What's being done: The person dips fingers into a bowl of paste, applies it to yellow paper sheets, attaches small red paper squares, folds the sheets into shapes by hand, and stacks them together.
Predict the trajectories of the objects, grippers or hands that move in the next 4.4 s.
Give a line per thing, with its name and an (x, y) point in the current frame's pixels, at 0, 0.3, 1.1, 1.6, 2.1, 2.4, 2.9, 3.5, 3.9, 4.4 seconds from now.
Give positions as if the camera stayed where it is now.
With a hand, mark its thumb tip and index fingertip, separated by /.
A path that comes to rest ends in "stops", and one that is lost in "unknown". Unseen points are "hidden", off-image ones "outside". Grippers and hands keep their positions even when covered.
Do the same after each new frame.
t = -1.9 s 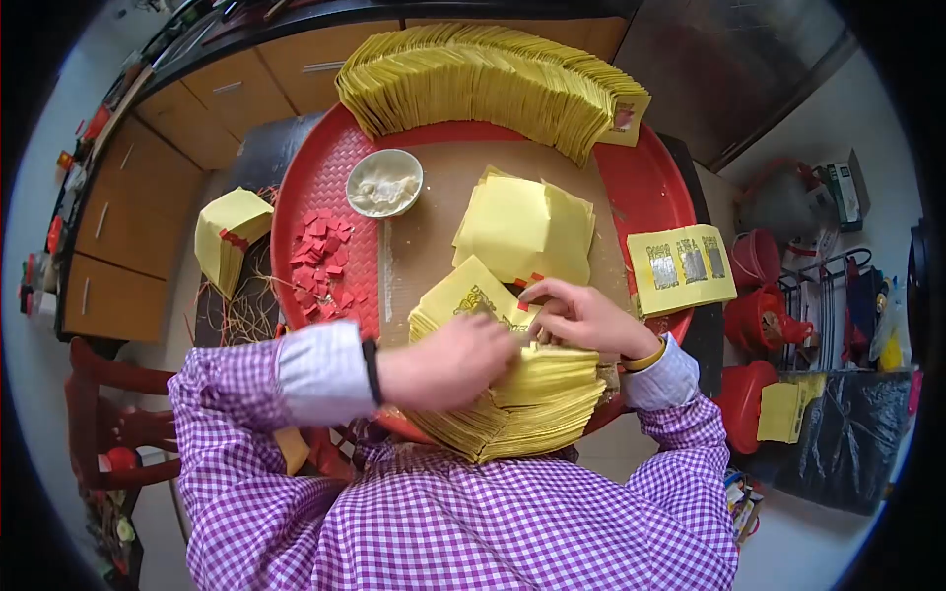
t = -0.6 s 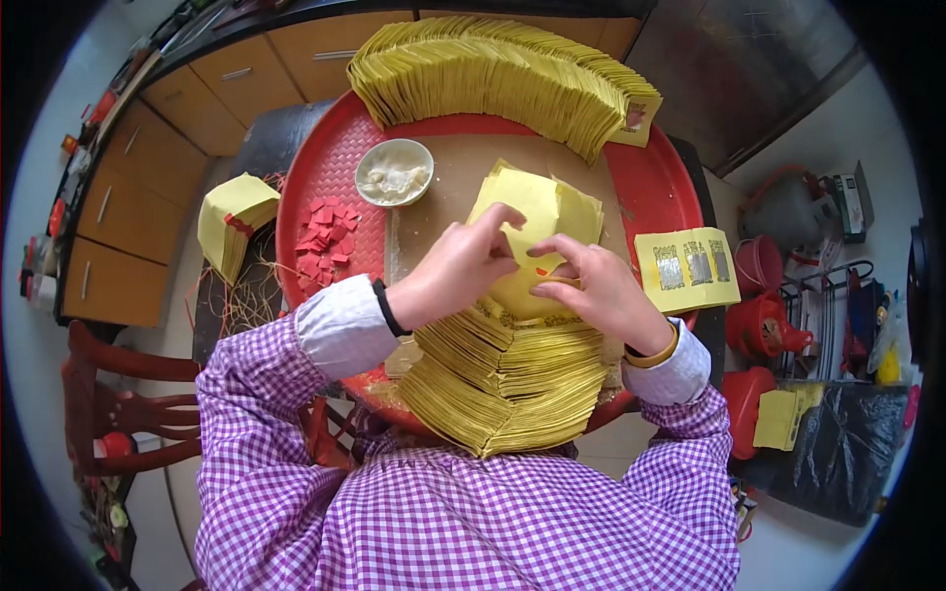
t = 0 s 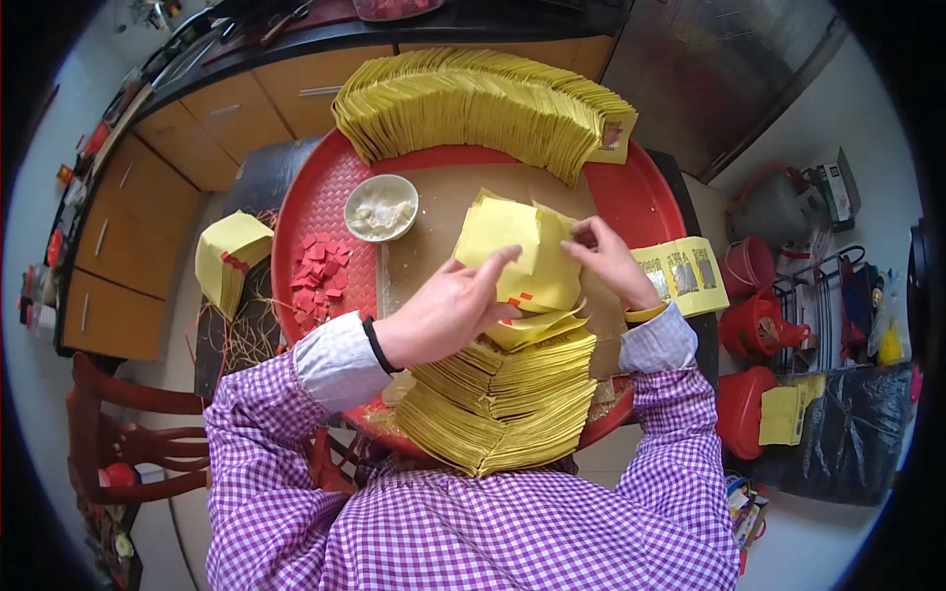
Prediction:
left hand: (493, 304)/(520, 259) (482, 234)/(482, 183) (522, 223)/(509, 181) (490, 217)/(485, 158) (502, 233)/(516, 188) (503, 204)/(503, 172) (501, 222)/(498, 163) (505, 238)/(513, 194) (488, 237)/(505, 197) (492, 226)/(506, 192)
right hand: (572, 239)/(576, 232) (544, 303)/(547, 287) (540, 302)/(541, 226) (549, 320)/(546, 248) (555, 316)/(542, 252) (556, 321)/(536, 259) (556, 323)/(540, 260) (557, 318)/(544, 258) (558, 317)/(547, 253) (554, 321)/(538, 260)

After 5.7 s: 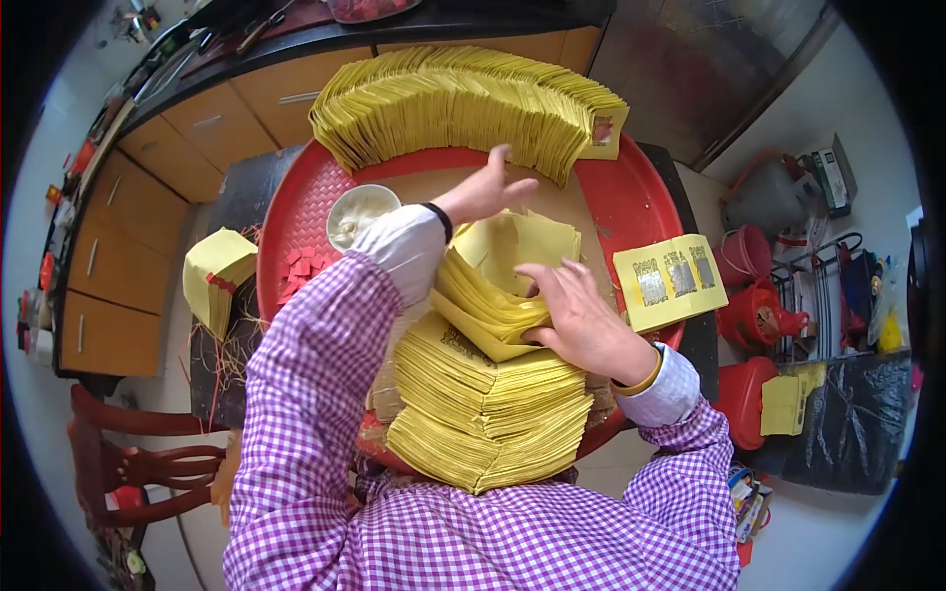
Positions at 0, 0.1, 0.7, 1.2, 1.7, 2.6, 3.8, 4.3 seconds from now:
small pile of folded yellow paper sheets: (506, 278) (508, 277) (499, 292) (493, 286) (497, 258) (512, 268) (516, 301) (518, 288)
left hand: (529, 193)/(513, 157) (535, 205)/(514, 173) (520, 268)/(540, 210) (462, 156)/(477, 102) (513, 217)/(537, 176) (514, 222)/(519, 183) (518, 268)/(525, 215) (522, 242)/(533, 194)
right hand: (536, 326)/(523, 276) (535, 333)/(523, 293) (537, 330)/(536, 319) (532, 267)/(527, 262) (579, 188)/(559, 188) (574, 239)/(575, 221) (546, 276)/(543, 245) (546, 274)/(543, 247)

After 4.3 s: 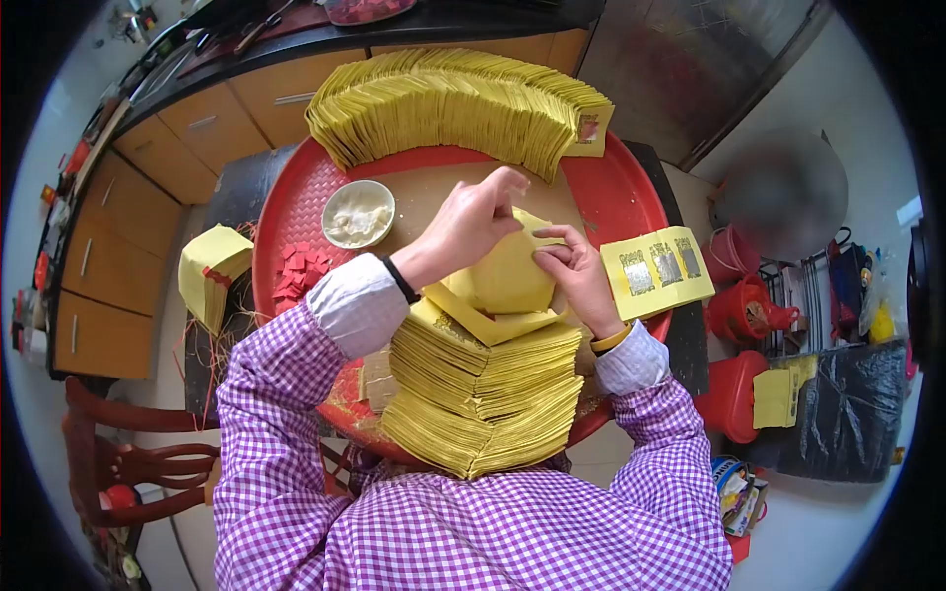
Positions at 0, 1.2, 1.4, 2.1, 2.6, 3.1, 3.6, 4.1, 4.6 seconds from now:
small pile of folded yellow paper sheets: (507, 269) (488, 229) stops
yellow paper sheet with red square: (491, 329) (483, 309) (496, 257) (496, 247) hidden hidden hidden hidden hidden
yellow paper sheet with red square: hidden hidden (492, 330) (503, 327) (497, 289) (499, 297) hidden hidden hidden
yellow paper sheet with red square: hidden hidden hidden hidden hidden hidden (495, 309) (496, 307) (485, 260)
left hand: (511, 230)/(520, 184) (434, 243)/(413, 213) (441, 246)/(436, 220) (483, 332)/(485, 320) (477, 305)/(481, 281) (476, 309)/(492, 291) (488, 296)/(485, 284) (484, 301)/(490, 267) (474, 330)/(476, 320)
right hand: (534, 262)/(531, 236) (520, 299)/(511, 286) (531, 229)/(522, 217) (539, 316)/(533, 297) (515, 289)/(513, 260) (512, 293)/(514, 286) (504, 300)/(505, 271) (508, 310)/(507, 300) (517, 256)/(520, 228)

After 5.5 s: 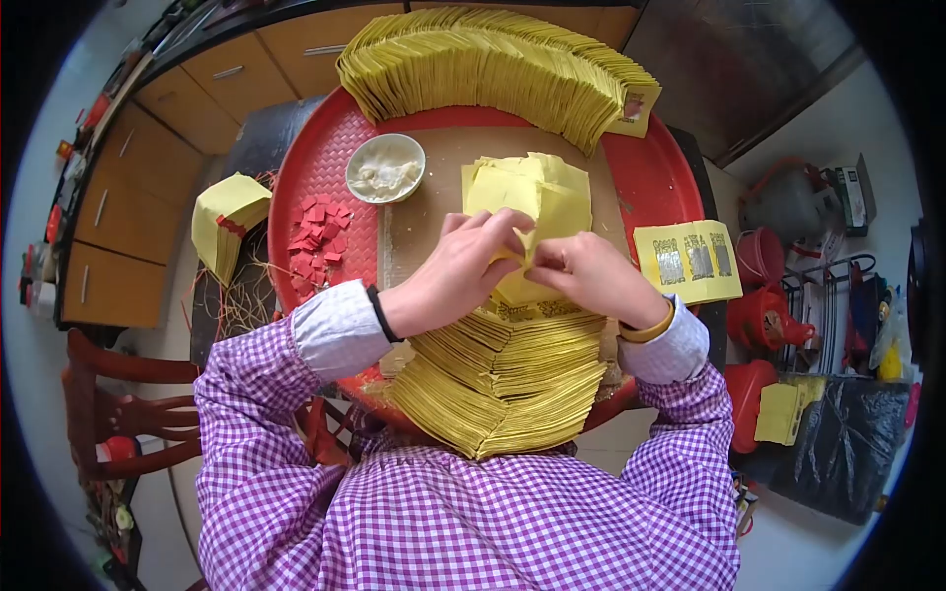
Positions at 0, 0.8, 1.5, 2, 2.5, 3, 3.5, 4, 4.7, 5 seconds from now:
yellow paper sheet with red square: hidden (522, 276) (517, 268) (521, 231) hidden hidden hidden hidden hidden hidden
yellow paper sheet with red square: hidden hidden hidden (529, 303) (518, 276) (525, 273) (524, 259) (523, 267) hidden hidden
left hand: (514, 267)/(528, 246) (507, 257)/(502, 235) (488, 250)/(493, 207) (512, 289)/(528, 277) (507, 261)/(506, 253) (517, 271)/(527, 226) (498, 275)/(513, 219) (500, 257)/(525, 220) (501, 264)/(505, 247) (501, 269)/(513, 238)
right hand: (538, 279)/(545, 275) (544, 252)/(544, 225) (544, 261)/(538, 228) (552, 232)/(560, 228) (541, 276)/(541, 244) (538, 284)/(539, 253) (545, 264)/(549, 239) (538, 278)/(542, 274) (543, 273)/(546, 245) (543, 286)/(541, 268)

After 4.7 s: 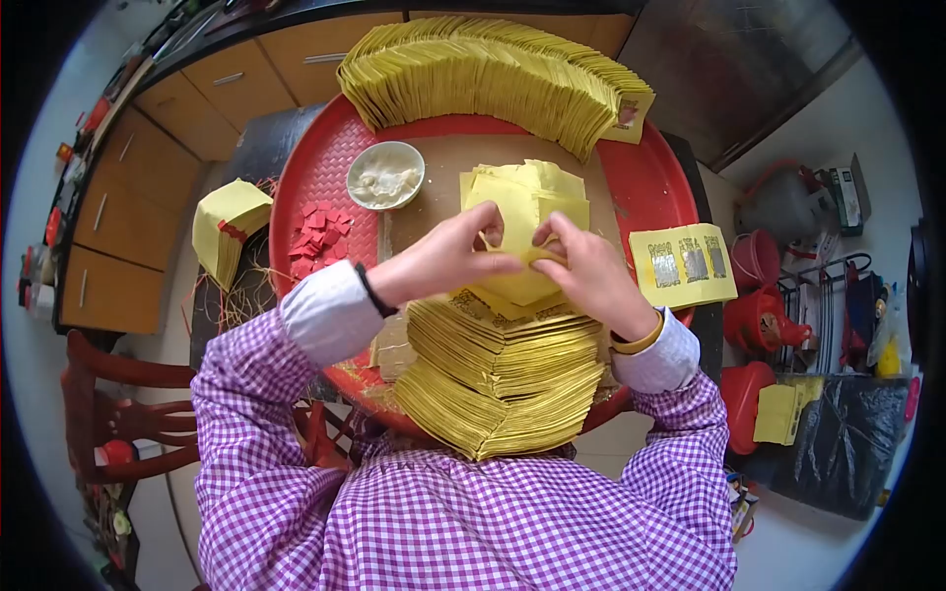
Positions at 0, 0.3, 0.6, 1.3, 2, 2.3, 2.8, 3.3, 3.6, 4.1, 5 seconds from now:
yellow paper sheet with red square: (520, 282) (521, 288) (517, 239) hidden hidden hidden hidden hidden hidden hidden hidden
yellow paper sheet with red square: hidden hidden (523, 313) (515, 290) (516, 273) (527, 270) hidden hidden hidden hidden hidden
yellow paper sheet with red square: hidden hidden hidden hidden hidden hidden (514, 298) (517, 292) (518, 276) (521, 269) hidden
left hand: (500, 268)/(503, 251) (499, 273)/(511, 242) (501, 339)/(514, 334) (516, 282)/(519, 265) (495, 267)/(504, 223) (496, 274)/(519, 255) (512, 288)/(513, 271) (505, 276)/(517, 242) (486, 287)/(502, 241) (501, 268)/(518, 222) (488, 281)/(497, 257)
right hand: (541, 277)/(543, 249) (541, 289)/(538, 271) (551, 229)/(555, 225) (532, 275)/(539, 245) (537, 282)/(536, 261) (546, 258)/(554, 260) (529, 289)/(531, 265) (536, 295)/(532, 268) (533, 274)/(534, 247) (537, 284)/(543, 280) (537, 281)/(540, 254)

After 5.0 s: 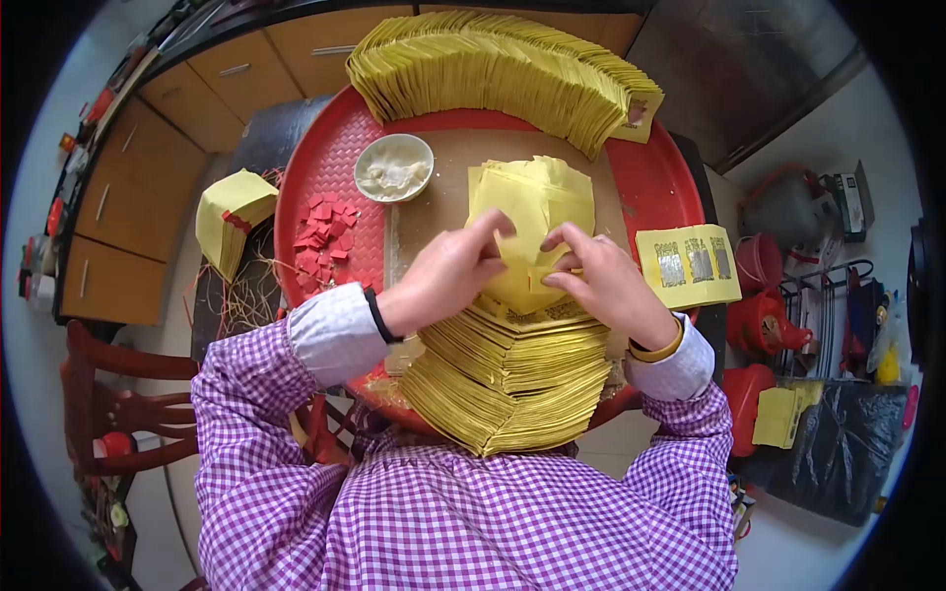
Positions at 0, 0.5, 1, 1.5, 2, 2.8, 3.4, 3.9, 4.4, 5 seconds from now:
yellow paper sheet with red square: (525, 275) (525, 234) hidden hidden hidden hidden hidden hidden hidden hidden
yellow paper sheet with red square: hidden (525, 310) (524, 290) (528, 284) (525, 232) hidden hidden hidden hidden hidden
yellow paper sheet with red square: hidden hidden hidden hidden (529, 305) (530, 282) hidden hidden hidden hidden
yellow paper sheet with red square: hidden hidden hidden hidden hidden hidden (521, 294) (524, 277) (541, 262) (542, 267)
left hand: (497, 275)/(506, 252) (510, 358)/(523, 355) (527, 276)/(525, 266) (507, 268)/(516, 244) (507, 307)/(513, 302) (520, 276)/(534, 249) (521, 285)/(518, 279) (502, 259)/(514, 233) (530, 252)/(550, 207) (548, 242)/(563, 192)
right hand: (547, 277)/(550, 250) (561, 227)/(570, 223) (551, 278)/(556, 247) (548, 287)/(549, 271) (566, 220)/(576, 197) (548, 280)/(554, 279) (541, 284)/(545, 262) (549, 289)/(543, 262) (568, 273)/(563, 244) (566, 259)/(565, 232)

